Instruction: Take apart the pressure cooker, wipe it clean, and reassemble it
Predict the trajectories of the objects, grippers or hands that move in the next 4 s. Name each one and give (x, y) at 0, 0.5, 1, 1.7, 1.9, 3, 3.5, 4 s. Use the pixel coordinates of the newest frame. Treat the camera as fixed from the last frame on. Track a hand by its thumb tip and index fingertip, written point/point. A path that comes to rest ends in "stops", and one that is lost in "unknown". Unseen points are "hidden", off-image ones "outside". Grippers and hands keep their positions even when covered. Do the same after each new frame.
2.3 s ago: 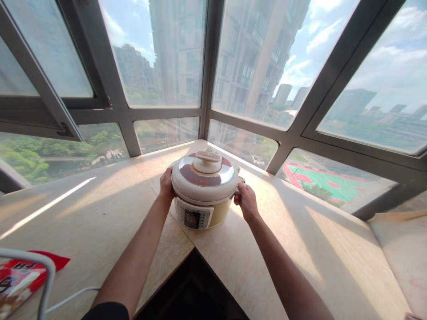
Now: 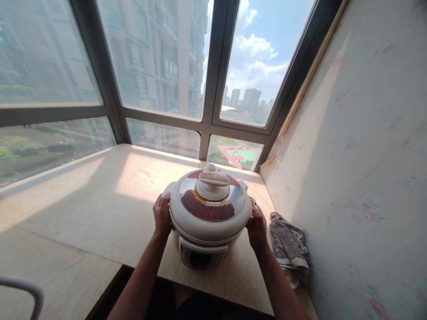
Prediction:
cream and gold pressure cooker body: (207, 240) (207, 240) (207, 241) (206, 241) (205, 240) (202, 240) stops
left hand: (171, 193)/(172, 201) (172, 193)/(174, 201) (170, 194)/(174, 196) (170, 194)/(177, 195) (172, 194)/(178, 197) (173, 194)/(178, 198) (183, 198)/(182, 197) (176, 193)/(181, 193)
right hand: (252, 207)/(251, 214) (253, 209)/(252, 217) (253, 210)/(251, 215) (229, 183)/(227, 174) (203, 182)/(200, 171) (195, 178)/(201, 178) (194, 177)/(201, 177) (194, 174)/(203, 176)

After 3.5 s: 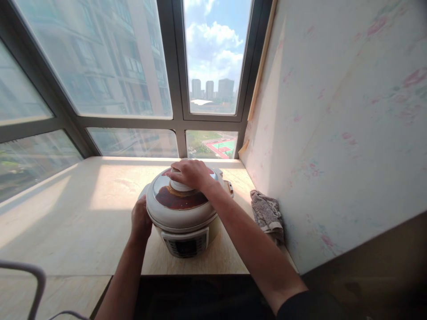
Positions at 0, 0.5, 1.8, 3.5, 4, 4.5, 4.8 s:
cream and gold pressure cooker body: (183, 231) (185, 231) hidden (186, 222) stops
round pressure cooker lid with handle: (183, 193) (181, 193) (175, 181) (215, 166) (213, 166) (213, 181) (213, 181)
black and copper inner pot: hidden hidden (189, 208) (189, 208) (189, 208) (189, 208) (192, 197)
left hand: (159, 196)/(158, 195) (151, 193)/(157, 192) unknown
right hand: (165, 173)/(175, 173) (164, 171)/(176, 172) (171, 163)/(185, 160) (218, 163)/(222, 164) (217, 169)/(218, 168) (218, 160)/(218, 162) (223, 177)/(220, 177)

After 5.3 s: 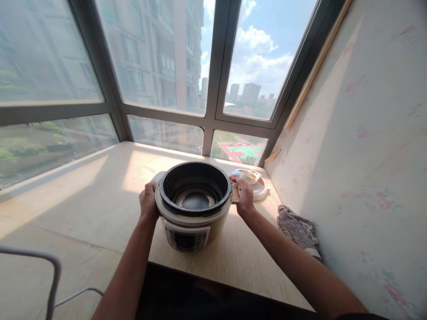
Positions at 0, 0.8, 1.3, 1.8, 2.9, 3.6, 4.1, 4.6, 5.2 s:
cream and gold pressure cooker body: (192, 217) (194, 204) stops
black and copper inner pot: (196, 189) (195, 183) (222, 153) (309, 199) (260, 226) (257, 227) (257, 227) (259, 229) (255, 230)
gray patterned cloth: (298, 231) (298, 231) (298, 231) (298, 231) (298, 231) (298, 231) (298, 246) (299, 265) (305, 240)
left hand: (154, 180)/(159, 187) (161, 178)/(164, 177) (189, 163)/(178, 135) (301, 228)/(268, 182) (252, 240)/(231, 213) (246, 239)/(227, 213) (244, 240)/(227, 214) (242, 240)/(228, 213) (236, 227)/(229, 211)

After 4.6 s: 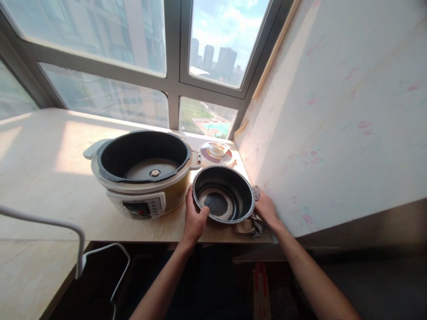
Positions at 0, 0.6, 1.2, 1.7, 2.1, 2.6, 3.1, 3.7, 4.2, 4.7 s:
black and copper inner pot: (223, 195) (219, 196) (223, 194) (229, 201) (229, 201) (229, 200) (230, 202) (230, 202) (228, 203) (224, 202)
gray patterned cloth: (252, 216) (251, 199) (220, 210) (236, 199) (222, 190) (233, 219) (227, 209) (216, 197) (217, 178) (245, 206)
left hand: (206, 206)/(193, 184) (201, 195)/(195, 182) (197, 196)/(194, 185) (206, 201)/(200, 182) (205, 202)/(200, 183) (204, 201)/(198, 184) (205, 201)/(199, 184) (203, 199)/(198, 185) (202, 202)/(197, 188) (202, 203)/(193, 192)
right hand: (250, 197)/(253, 193) (247, 181)/(242, 170) (206, 211)/(202, 210) (229, 194)/(228, 197) (206, 188)/(205, 190) (230, 220)/(218, 217) (222, 196)/(219, 188) (212, 192)/(210, 183) (222, 176)/(216, 166) (253, 199)/(246, 198)

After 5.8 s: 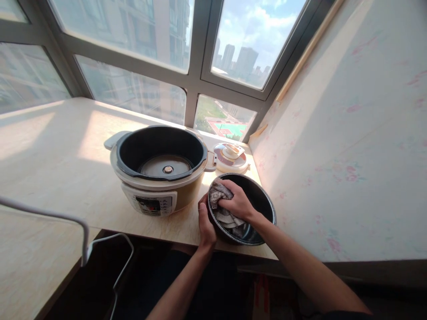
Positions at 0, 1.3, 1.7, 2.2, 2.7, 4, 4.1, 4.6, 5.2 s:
black and copper inner pot: (242, 210) (241, 209) (241, 209) (240, 208) (241, 209) (245, 207) (243, 207) (244, 206) (250, 210)
gray patterned cloth: (225, 207) (236, 204) (244, 228) (244, 207) (235, 214) (307, 221) (311, 226) (311, 246) (282, 214)
left hand: (200, 203)/(210, 192) (216, 205)/(210, 186) (215, 206)/(210, 188) (216, 206)/(211, 187) (215, 206)/(211, 188) (261, 239)/(258, 222) (268, 245)/(258, 234) (254, 221)/(250, 226) (247, 193)/(240, 207)
right hand: (221, 201)/(214, 186) (235, 195)/(225, 183) (229, 225)/(218, 225) (234, 204)/(230, 203) (227, 209)/(225, 199) (300, 218)/(320, 209) (304, 223)/(326, 216) (303, 245)/(320, 235) (281, 211)/(286, 194)

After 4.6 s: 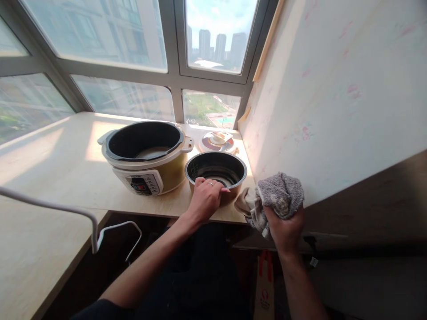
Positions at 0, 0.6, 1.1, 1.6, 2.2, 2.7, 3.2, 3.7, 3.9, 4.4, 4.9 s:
black and copper inner pot: (216, 177) (216, 177) (218, 176) (214, 173) (214, 176) (212, 174) (215, 176) (215, 183) (215, 185) (214, 189) (211, 190)
gray patterned cloth: (272, 201) (249, 179) (255, 175) (249, 167) (243, 174) (237, 177) (252, 181) (253, 184) (253, 186) (244, 197) (232, 197)
left hand: (224, 187)/(223, 193) (212, 163)/(208, 176) (201, 157)/(200, 170) (197, 154)/(197, 167) (219, 158)/(215, 163) (214, 146)/(204, 163) (198, 152)/(186, 166) (190, 159)/(184, 173) (188, 158)/(190, 172) (222, 167)/(214, 180) (223, 163)/(218, 178)
right hand: (264, 201)/(281, 191) (246, 177)/(253, 162) (251, 173)/(250, 154) (243, 164)/(240, 144) (235, 166)/(235, 149) (237, 169)/(238, 154) (250, 165)/(249, 163) (253, 167)/(246, 156) (251, 168)/(249, 158) (246, 178)/(248, 168) (234, 184)/(238, 166)

